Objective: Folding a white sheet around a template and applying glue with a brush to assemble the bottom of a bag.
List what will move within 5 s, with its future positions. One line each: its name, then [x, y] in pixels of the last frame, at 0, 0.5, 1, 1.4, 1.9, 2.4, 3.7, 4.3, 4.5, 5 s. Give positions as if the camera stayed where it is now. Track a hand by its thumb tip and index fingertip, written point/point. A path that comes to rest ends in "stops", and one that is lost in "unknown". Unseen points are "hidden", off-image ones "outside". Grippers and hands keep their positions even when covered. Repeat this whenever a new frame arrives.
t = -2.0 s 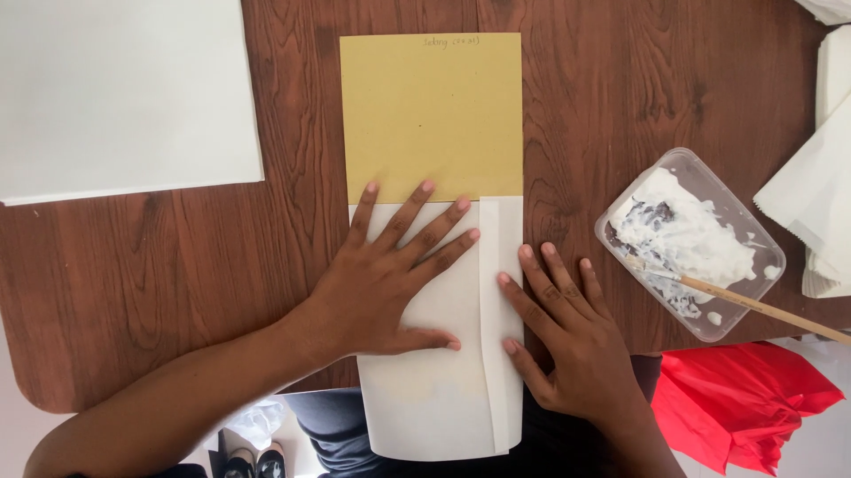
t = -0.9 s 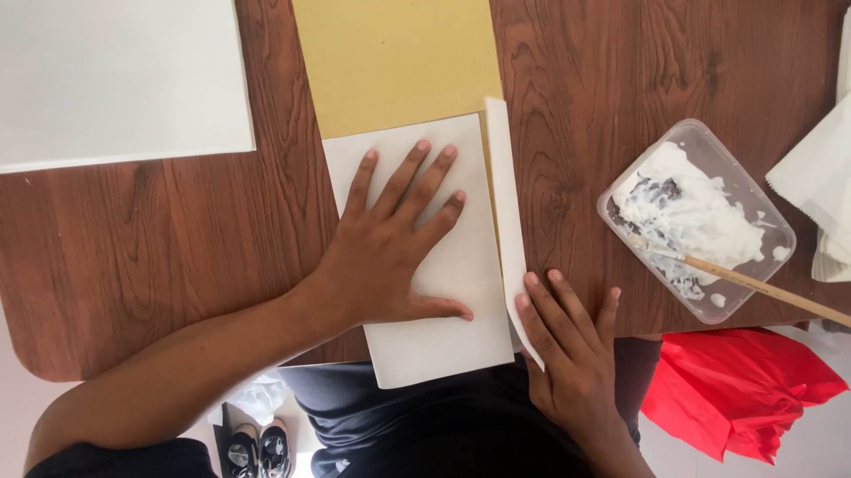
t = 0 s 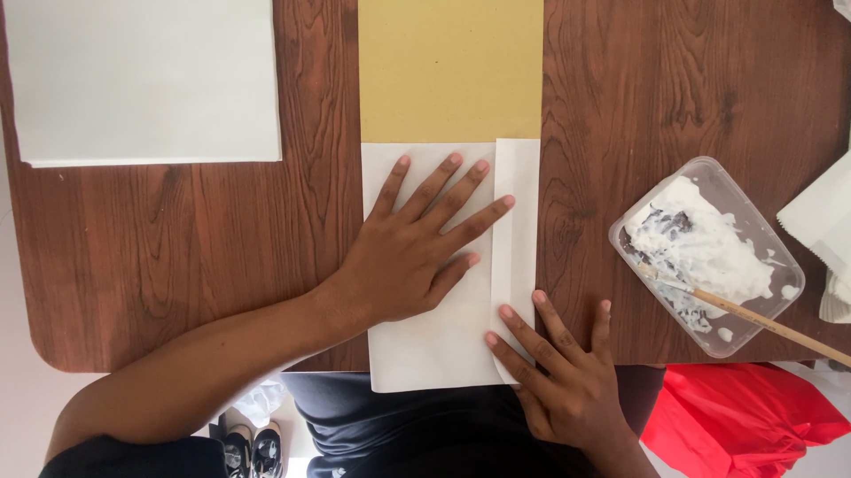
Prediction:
left hand: [480, 253]/[507, 198] [477, 248]/[500, 201] [481, 268]/[495, 207] [476, 259]/[480, 182] [482, 248]/[485, 173] [485, 250]/[492, 172] [484, 252]/[497, 175] [487, 251]/[499, 176] [488, 253]/[500, 175] [482, 333]/[500, 177]
right hand: [520, 369]/[489, 336] [521, 398]/[499, 359] [520, 291]/[521, 237] [524, 233]/[523, 175] [515, 237]/[520, 180] [496, 258]/[515, 197] [578, 233]/[582, 219] [508, 242]/[515, 227] [518, 307]/[536, 253] [518, 372]/[537, 315]

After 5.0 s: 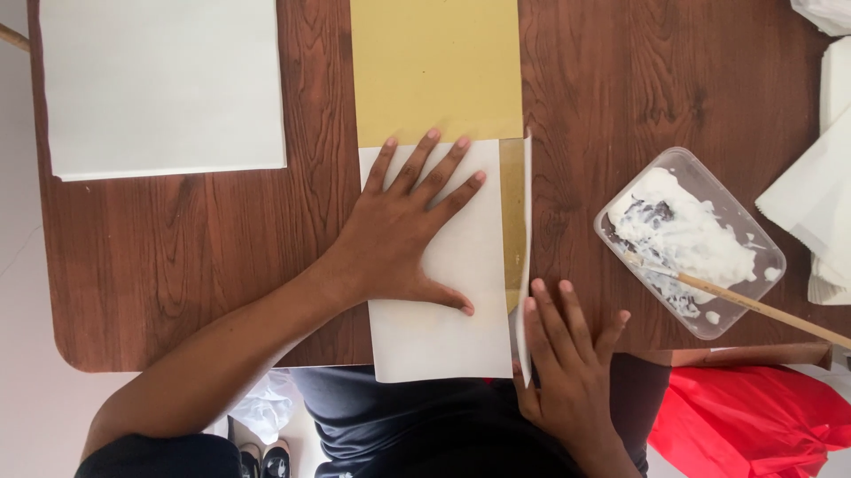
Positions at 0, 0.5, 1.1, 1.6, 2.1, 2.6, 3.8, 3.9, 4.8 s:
white paper sheet: [447, 262] [445, 264] [445, 261] [446, 261] [448, 265] [446, 276] [446, 272] [447, 273] [419, 241]
yellow cardboard template: [441, 130] [441, 130] [441, 130] [441, 130] [441, 130] [441, 130] [441, 130] [441, 130] [414, 110]
left hand: [475, 319]/[485, 172] [475, 321]/[484, 173] [474, 328]/[479, 167] [472, 332]/[487, 172] [477, 321]/[501, 187] [484, 284]/[494, 182] [468, 222]/[492, 179] [469, 223]/[493, 185] [468, 228]/[452, 156]
right hand: [513, 359]/[528, 304] [522, 358]/[499, 310] [515, 358]/[494, 319] [515, 357]/[491, 319] [507, 382]/[487, 326] [519, 291]/[522, 234] [502, 275]/[501, 218] [513, 268]/[498, 217] [485, 225]/[495, 218]

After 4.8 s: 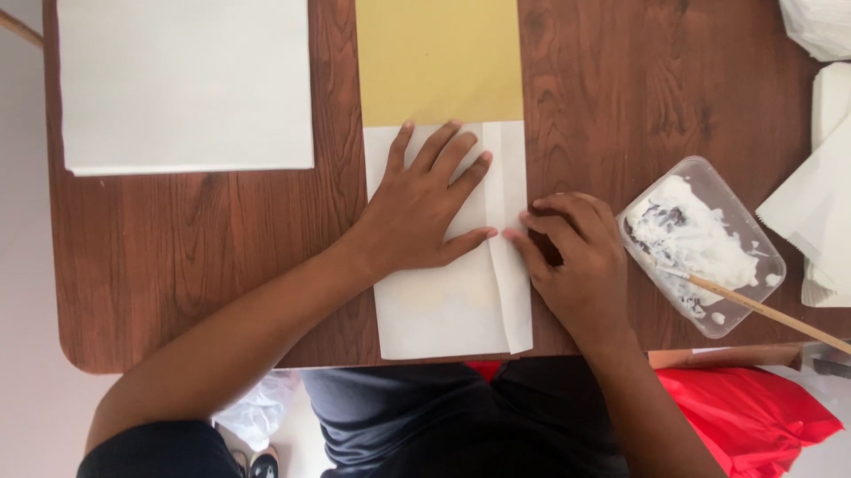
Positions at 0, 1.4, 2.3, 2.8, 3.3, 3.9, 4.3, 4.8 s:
left hand: [498, 229]/[483, 159] [500, 255]/[485, 153] [429, 167]/[482, 158] [441, 161]/[481, 155] [435, 155]/[479, 158] [432, 157]/[477, 156] [434, 154]/[478, 159] [426, 151]/[482, 154]
right hand: [516, 227]/[527, 220] [508, 343]/[498, 272] [515, 438]/[496, 366] [412, 342]/[379, 270] [411, 411]/[362, 339] [427, 382]/[388, 305] [420, 418]/[379, 331] [513, 373]/[507, 332]

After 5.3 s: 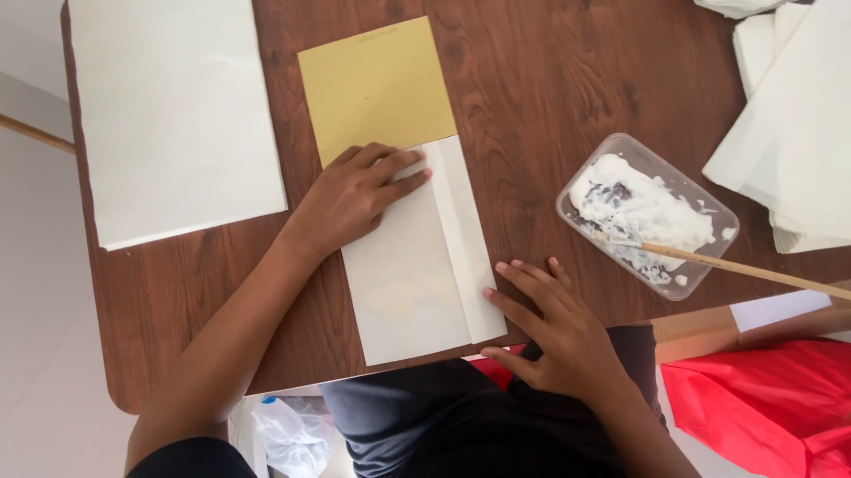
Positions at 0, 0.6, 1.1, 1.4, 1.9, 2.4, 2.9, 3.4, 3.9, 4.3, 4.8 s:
white paper sheet: [415, 252] [434, 258] [432, 256] [438, 256] [420, 255] [412, 248] [408, 257] stops
wooden glue brush: [738, 267] [738, 267] [738, 267] [763, 291] [775, 312] [782, 273] [768, 260] [530, 258] [553, 238] [554, 223] [563, 215]
left hand: [383, 178]/[427, 169] [402, 183]/[426, 175] [487, 215]/[431, 190] [501, 221]/[428, 195] [474, 238]/[423, 186] [427, 227]/[422, 176] [415, 239]/[410, 172] [414, 247]/[400, 185] [411, 245]/[401, 174] [414, 244]/[402, 170] [417, 245]/[404, 168]
right hand: [481, 347]/[488, 292] [529, 322]/[539, 303] [749, 335]/[746, 323] [800, 298]/[779, 271] [825, 307]/[798, 299] outside/[811, 277] [825, 284]/[803, 258] [532, 306]/[515, 277] [520, 252]/[522, 226] [509, 230]/[510, 216] [509, 216]/[510, 212]

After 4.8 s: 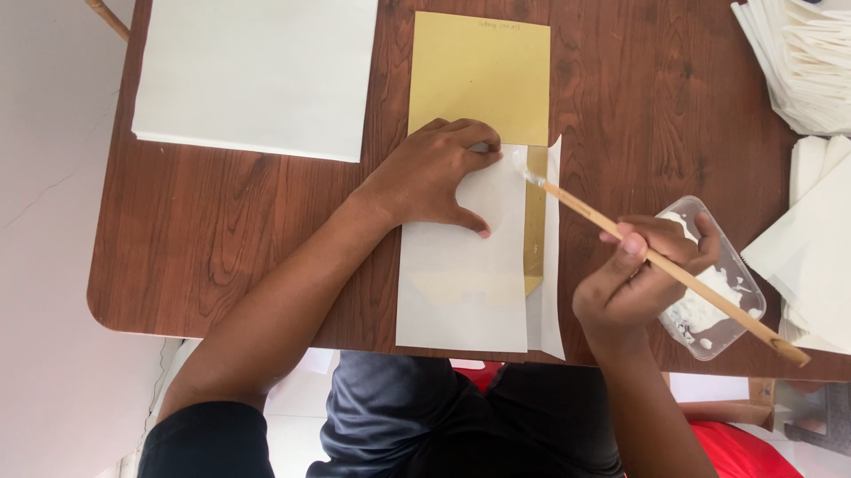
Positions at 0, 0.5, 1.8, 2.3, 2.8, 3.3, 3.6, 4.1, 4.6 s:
wooden glue brush: [645, 250] [641, 216] [669, 175] [677, 173] [675, 182] [825, 329] [826, 318] [834, 321] [647, 334]
left hand: [486, 236]/[497, 157] [489, 236]/[487, 174] [482, 252]/[490, 168] [481, 254]/[490, 169] [482, 252]/[498, 164] [489, 247]/[500, 173] [491, 245]/[507, 171] [491, 249]/[503, 172] [484, 259]/[496, 174]
right hand: [639, 235]/[634, 231] [636, 202]/[618, 204] [639, 160]/[629, 170] [648, 154]/[634, 160] [650, 165]/[637, 173] outside outside/[816, 309] outside [633, 316]/[630, 301]

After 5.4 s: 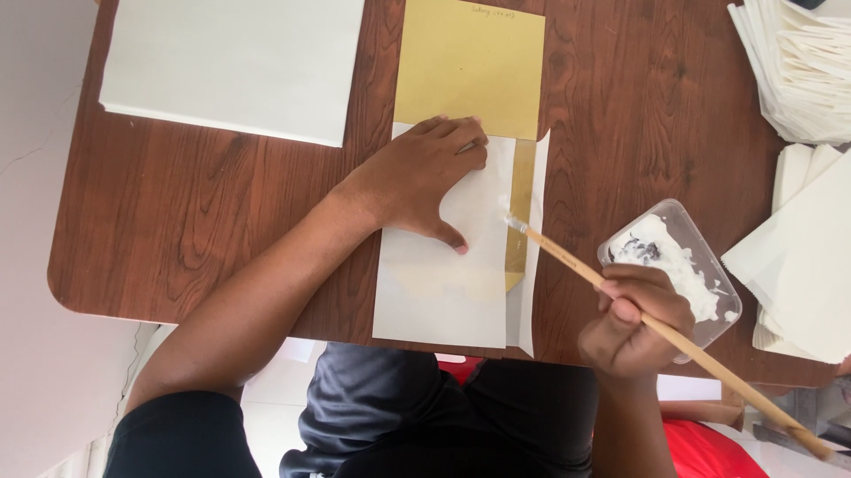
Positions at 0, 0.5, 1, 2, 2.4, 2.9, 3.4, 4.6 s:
wooden glue brush: [641, 316] [626, 277] [648, 305] [666, 297] [661, 299] [665, 296] [777, 318] [789, 319]
left hand: [457, 251]/[482, 169] [457, 252]/[484, 169] [462, 262]/[476, 172] [466, 270]/[479, 173] [467, 291]/[476, 174] [468, 291]/[475, 176] [461, 276]/[486, 166] [465, 276]/[489, 164]
right hand: [625, 296]/[607, 281] [614, 269]/[597, 257] [634, 297]/[615, 275] [627, 279]/[611, 271] [636, 282]/[612, 279] [644, 279]/[624, 275] outside/[813, 344] outside/[811, 327]

